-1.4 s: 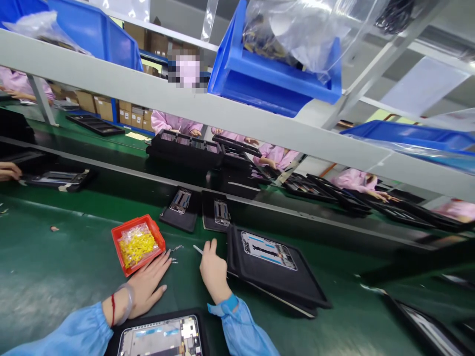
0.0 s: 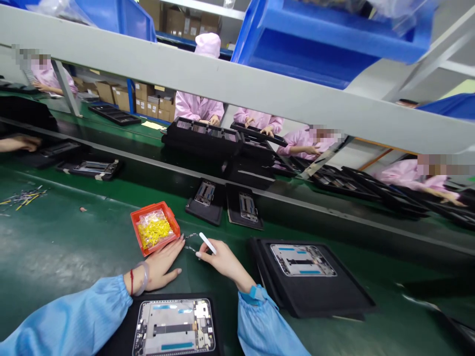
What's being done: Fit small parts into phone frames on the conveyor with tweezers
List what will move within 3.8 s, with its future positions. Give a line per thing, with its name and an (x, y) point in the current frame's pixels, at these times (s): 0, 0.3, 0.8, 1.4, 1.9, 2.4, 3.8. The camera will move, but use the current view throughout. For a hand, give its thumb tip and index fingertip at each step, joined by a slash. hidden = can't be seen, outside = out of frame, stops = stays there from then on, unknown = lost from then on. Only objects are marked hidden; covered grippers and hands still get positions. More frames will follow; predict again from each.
white tweezers: (207, 242) (204, 248) (177, 249) (177, 216) (176, 217) (168, 221) (176, 218)
small thin flex part: (191, 249) (190, 247) (167, 228) (163, 213) (159, 215) (158, 217) hidden
left hand: (175, 270)/(185, 243) (183, 249)/(188, 255) (169, 233)/(165, 235) (149, 221)/(153, 221) (153, 223)/(153, 227) (152, 227)/(159, 227) (147, 220)/(152, 223)
right hand: (196, 254)/(198, 257) (195, 244)/(191, 247) (176, 235)/(165, 229) (170, 216)/(166, 216) (164, 222)/(161, 220) (162, 226)/(158, 227) (168, 219)/(168, 223)

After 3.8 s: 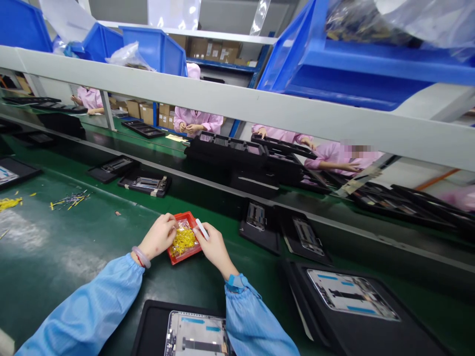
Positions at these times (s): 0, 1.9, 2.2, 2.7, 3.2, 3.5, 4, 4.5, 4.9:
white tweezers: (202, 229) hidden outside (256, 351) outside outside outside outside outside
left hand: (174, 229)/(178, 232) outside outside outside outside outside outside outside outside
right hand: (194, 230)/(194, 234) outside (273, 347)/(251, 354) outside/(240, 353) outside outside outside outside outside

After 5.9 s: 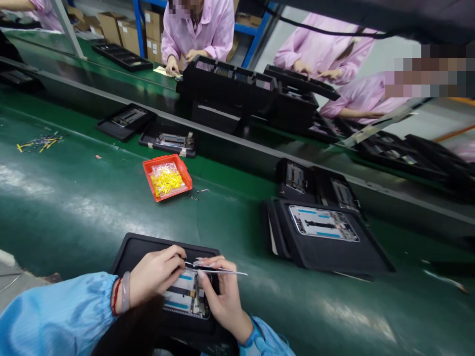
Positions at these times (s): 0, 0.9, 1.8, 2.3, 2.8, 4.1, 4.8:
white tweezers: (220, 270) (217, 267) (213, 271) (217, 269) (215, 272) (202, 279) (249, 264)
left hand: (179, 264)/(181, 271) (177, 264)/(180, 272) (172, 274)/(180, 276) (168, 282)/(181, 277) (172, 274)/(182, 272) (179, 272)/(182, 271) (173, 267)/(181, 270)
right hand: (206, 274)/(209, 270) (203, 271)/(207, 266) (198, 270)/(200, 268) (201, 271)/(204, 268) (200, 272)/(202, 271) (196, 278)/(190, 274) (235, 264)/(244, 260)

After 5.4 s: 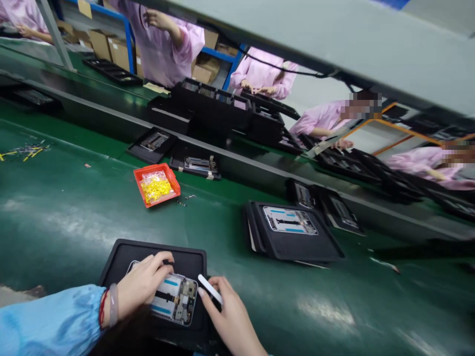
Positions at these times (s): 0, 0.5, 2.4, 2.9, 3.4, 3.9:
white tweezers: (210, 291) (214, 278) (296, 179) (196, 200) (201, 199) (195, 204)
black tray with phone frame: (160, 294) (158, 287) (277, 178) stops
black taped tray with phone frame: (196, 164) (196, 164) (211, 154) (194, 204) (169, 275) (169, 276)
small thin flex part: hidden hidden hidden hidden (189, 202) (178, 210)
left hand: (153, 272)/(169, 274) (156, 261)/(167, 265) (197, 142)/(195, 144) unknown
right hand: (205, 287)/(207, 291) (201, 280)/(209, 283) (282, 174)/(282, 177) (190, 207)/(195, 206) (191, 208)/(195, 210) (178, 214)/(187, 216)

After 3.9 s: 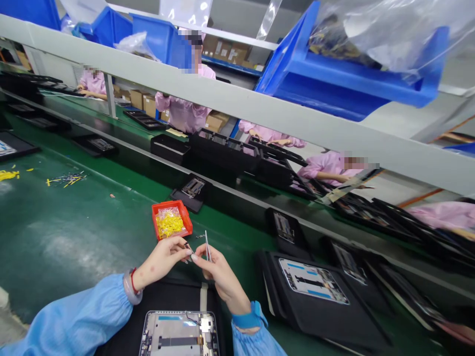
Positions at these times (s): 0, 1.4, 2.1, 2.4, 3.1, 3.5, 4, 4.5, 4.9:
white tweezers: (207, 247) (194, 260) (195, 260) (194, 261) (196, 256) (195, 257) (194, 257) (192, 259) (193, 262)
small thin flex part: (189, 251) (185, 250) (185, 251) (184, 250) (182, 248) (180, 250) (179, 251) (180, 253) (183, 247)
left hand: (194, 253)/(189, 253) (184, 250)/(185, 255) (181, 251)/(186, 249) (181, 249)/(184, 248) (164, 224)/(167, 218) (164, 225)/(167, 218) (161, 224)/(167, 221) (176, 246)/(181, 245) (178, 245)/(178, 250)
right hand: (190, 256)/(198, 259) (185, 258)/(179, 262) (187, 257)/(180, 262) (187, 258)/(179, 263) (187, 255)/(181, 263) (185, 256)/(181, 266) (184, 256)/(180, 266) (184, 255)/(179, 264) (189, 258)/(183, 256)

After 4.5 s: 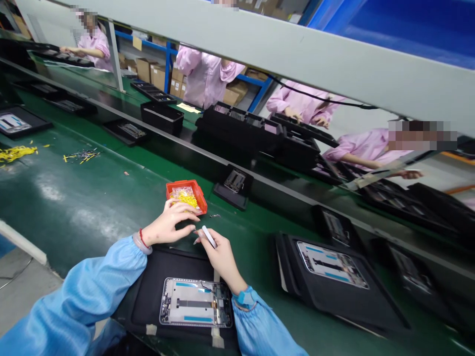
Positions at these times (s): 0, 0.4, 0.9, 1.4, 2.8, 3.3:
white tweezers: (209, 236) (209, 239) (196, 231) (190, 219) (181, 209) (187, 198)
small thin flex part: (196, 230) (199, 225) (196, 219) (189, 210) (180, 196) (180, 192)
left hand: (192, 224)/(197, 224) (194, 223)/(194, 228) (192, 220)/(191, 225) (188, 211)/(187, 215) (175, 200)/(181, 201) (172, 197)/(178, 196)
right hand: (200, 233)/(195, 241) (205, 236)/(199, 233) (199, 226)/(193, 222) (201, 218)/(192, 215) (185, 204)/(181, 199) (192, 196)/(188, 195)

